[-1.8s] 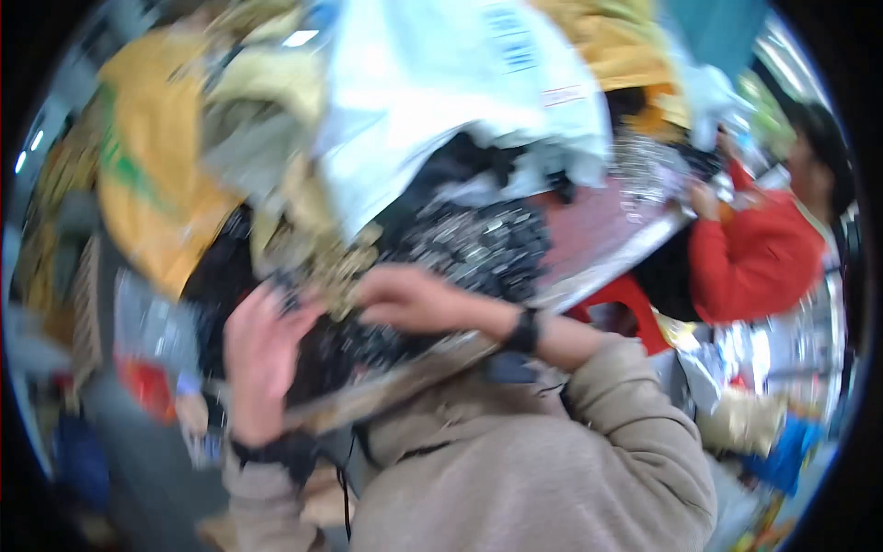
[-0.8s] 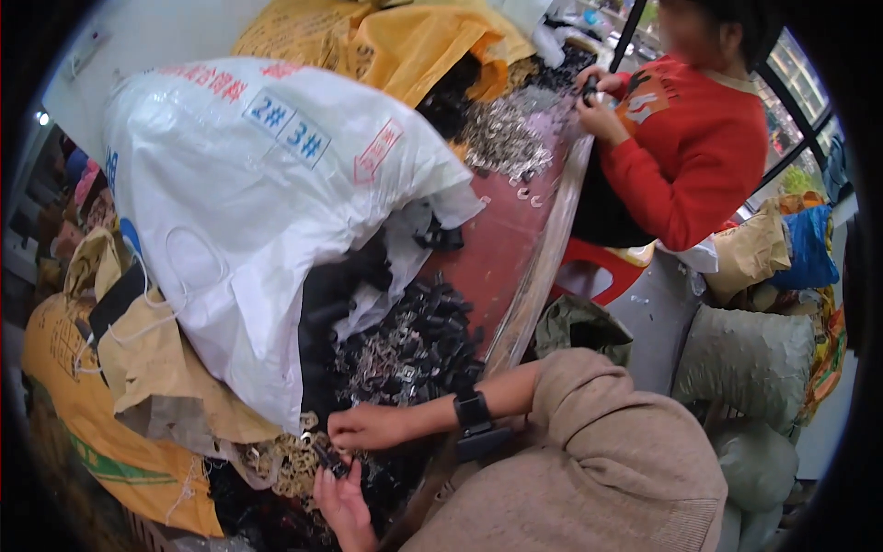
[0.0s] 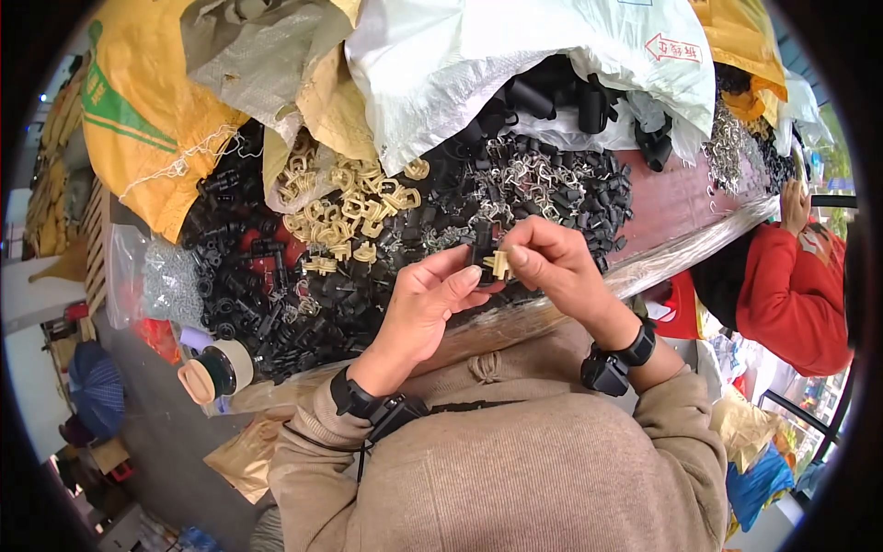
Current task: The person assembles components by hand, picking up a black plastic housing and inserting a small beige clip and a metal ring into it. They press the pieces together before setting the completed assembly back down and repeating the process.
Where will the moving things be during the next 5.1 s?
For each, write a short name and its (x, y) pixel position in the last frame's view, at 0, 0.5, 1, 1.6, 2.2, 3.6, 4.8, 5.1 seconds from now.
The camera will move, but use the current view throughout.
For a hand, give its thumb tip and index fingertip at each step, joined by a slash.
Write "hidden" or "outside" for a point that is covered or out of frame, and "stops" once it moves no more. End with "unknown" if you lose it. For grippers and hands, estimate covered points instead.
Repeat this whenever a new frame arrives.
black plastic inner housing: (481, 248) (483, 251) (483, 224) (514, 252) (529, 252) (522, 245) (504, 255) hidden
small beige clip: (498, 264) (486, 276) (484, 248) (512, 276) (517, 257) (497, 244) (507, 259) (513, 271)
black outer casing with loop strap: hidden hidden hidden hidden hidden (572, 212) (546, 263) (547, 280)
left hand: (473, 270)/(487, 248) (478, 273)/(489, 266) (474, 240)/(486, 236) (499, 273)/(502, 257) (507, 258)/(512, 251) (495, 246)/(503, 230) (511, 264)/(511, 251) (515, 272)/(517, 260)
right hand: (515, 250)/(514, 260) (530, 251)/(536, 239) (575, 201)/(580, 191) (563, 269)/(555, 251) (526, 272)/(533, 244) (593, 222)/(580, 173) (567, 253)/(539, 244) (570, 263)/(538, 259)

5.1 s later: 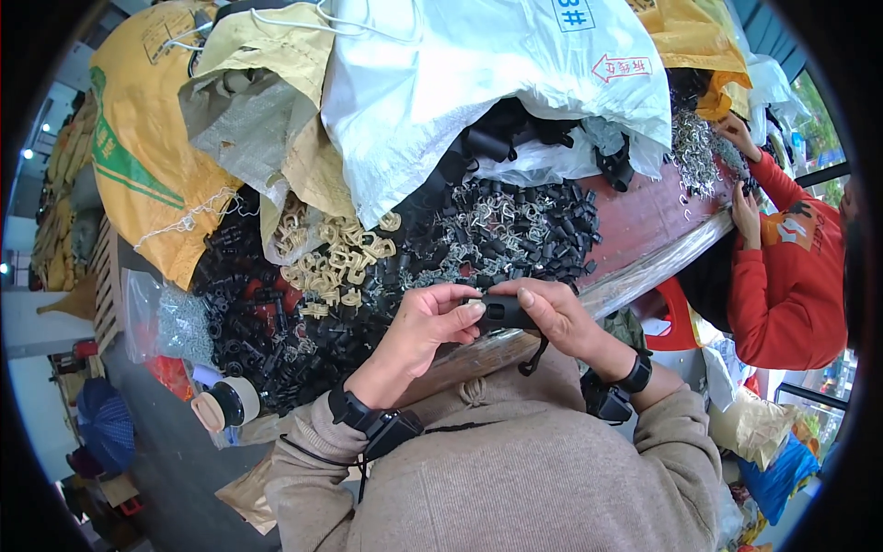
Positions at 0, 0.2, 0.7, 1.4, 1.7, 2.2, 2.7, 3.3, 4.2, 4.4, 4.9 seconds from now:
black outer casing with loop strap: (508, 312) (503, 295) (508, 301) (512, 329) (551, 306) hidden hidden hidden hidden hidden hidden
black plastic inner housing: hidden hidden hidden hidden hidden hidden (266, 310) (415, 300) (448, 279) (451, 280) (465, 270)
left hand: (477, 307)/(482, 296) (479, 288)/(483, 280) (495, 281)/(492, 265) (475, 234)/(503, 218) (406, 231)/(447, 224) (303, 301)/(284, 286) (280, 313)/(265, 298) (424, 308)/(428, 292) (474, 285)/(471, 284) (476, 286)/(473, 285) (484, 276)/(479, 267)
right hand: (523, 295)/(499, 293) (516, 287)/(497, 265) (520, 339)/(476, 269) (547, 314)/(478, 275) (591, 298)/(528, 253) (630, 368)/(637, 351) (550, 312)/(547, 302) (503, 258)/(510, 257) (503, 261)/(505, 255) (503, 259)/(506, 256) (493, 269)/(497, 265)

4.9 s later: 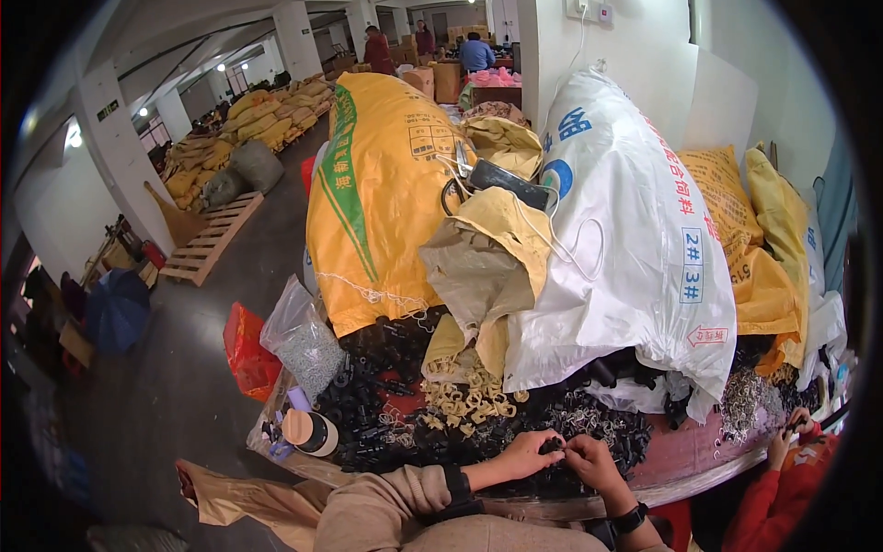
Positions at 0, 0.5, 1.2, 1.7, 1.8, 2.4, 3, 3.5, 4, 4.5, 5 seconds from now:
black plastic inner housing: (550, 446) (563, 445) (561, 453) (557, 452) (557, 453) (557, 451) (557, 452) (570, 444) (564, 456) hidden hidden

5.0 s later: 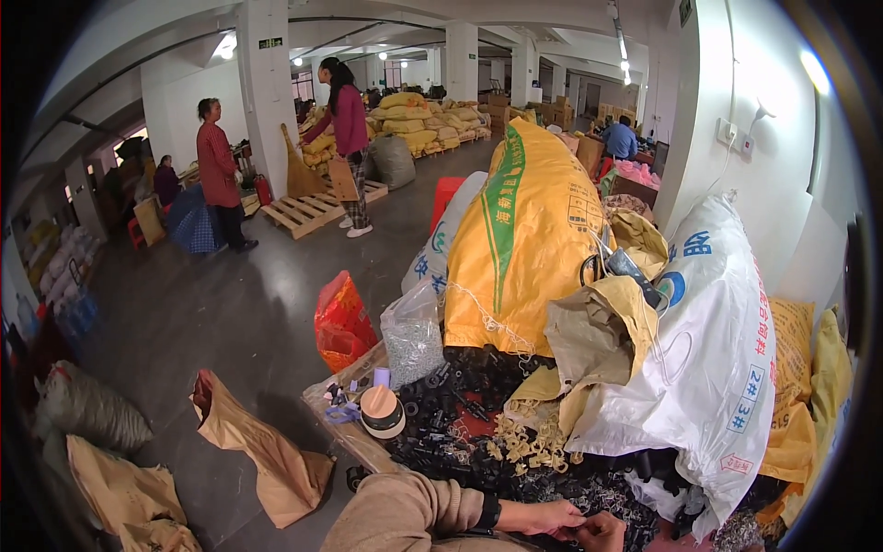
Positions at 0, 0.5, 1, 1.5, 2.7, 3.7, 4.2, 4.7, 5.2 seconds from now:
left hand: (587, 518)/(584, 528) (586, 514)/(584, 522) (578, 503)/(578, 509) stops
right hand: (585, 530)/(586, 527) (584, 526)/(587, 525) (615, 542)/(627, 532) (625, 540)/(628, 536) (610, 539)/(617, 536) (629, 537)/(633, 530) (641, 534)/(648, 528) (632, 537)/(637, 531) (628, 537)/(633, 532)

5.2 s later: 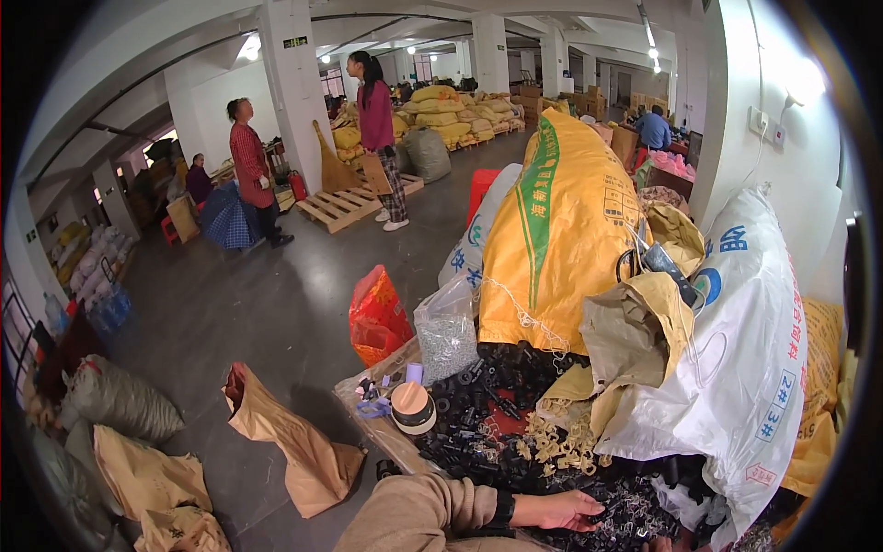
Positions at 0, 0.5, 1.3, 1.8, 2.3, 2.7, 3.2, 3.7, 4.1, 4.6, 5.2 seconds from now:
black plastic inner housing: (593, 517) (595, 518) (574, 502) (558, 481) (565, 491) (578, 491) (594, 505) (609, 507) (607, 508) stops
left hand: (603, 506)/(601, 513) (604, 506)/(601, 513) (573, 491)/(576, 498) (548, 480)/(554, 486) (562, 482)/(567, 488) (577, 481)/(581, 486) (597, 495)/(601, 500) (604, 501)/(609, 507) (603, 495)/(607, 502) stops
right hand: (647, 545)/(653, 540) outside/(635, 548) outside/(632, 551) (624, 525)/(630, 520) (647, 524)/(649, 526) (658, 519)/(660, 518) (622, 517)/(621, 518) (612, 515)/(611, 519) (619, 513)/(615, 515) (616, 516)/(612, 524) (613, 516)/(610, 523)

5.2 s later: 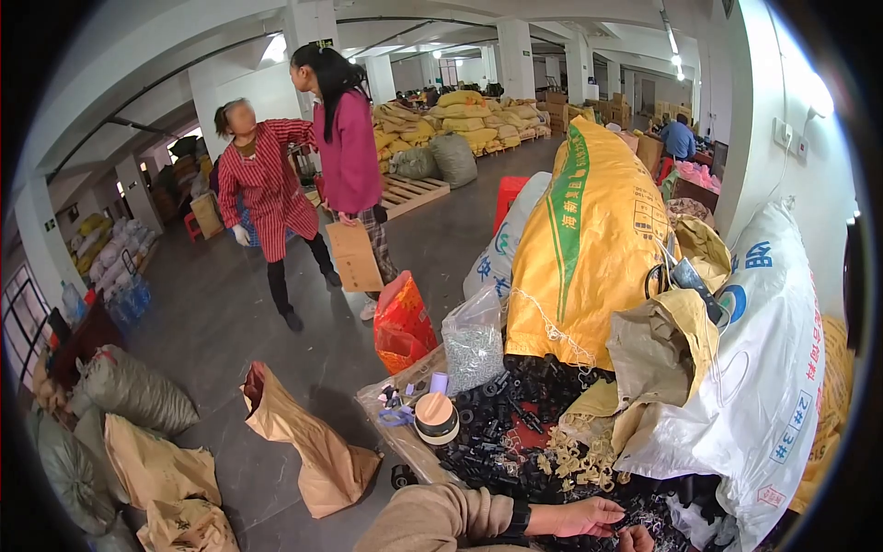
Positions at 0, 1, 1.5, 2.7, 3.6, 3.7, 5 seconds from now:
black plastic inner housing: (617, 523) (614, 523) (613, 532) (611, 526) (550, 477) (550, 478) (586, 497)
left hand: (621, 511)/(624, 516) (619, 511)/(620, 515) (615, 521)/(618, 525) (601, 522)/(605, 528) (539, 480)/(549, 482) (540, 479)/(549, 482) (577, 501)/(587, 501)
right hand: (627, 533)/(623, 540) (623, 534)/(621, 541) (622, 538)/(622, 546) (612, 536)/(618, 536) (567, 495)/(571, 487) (566, 494)/(571, 486) (611, 506)/(606, 511)

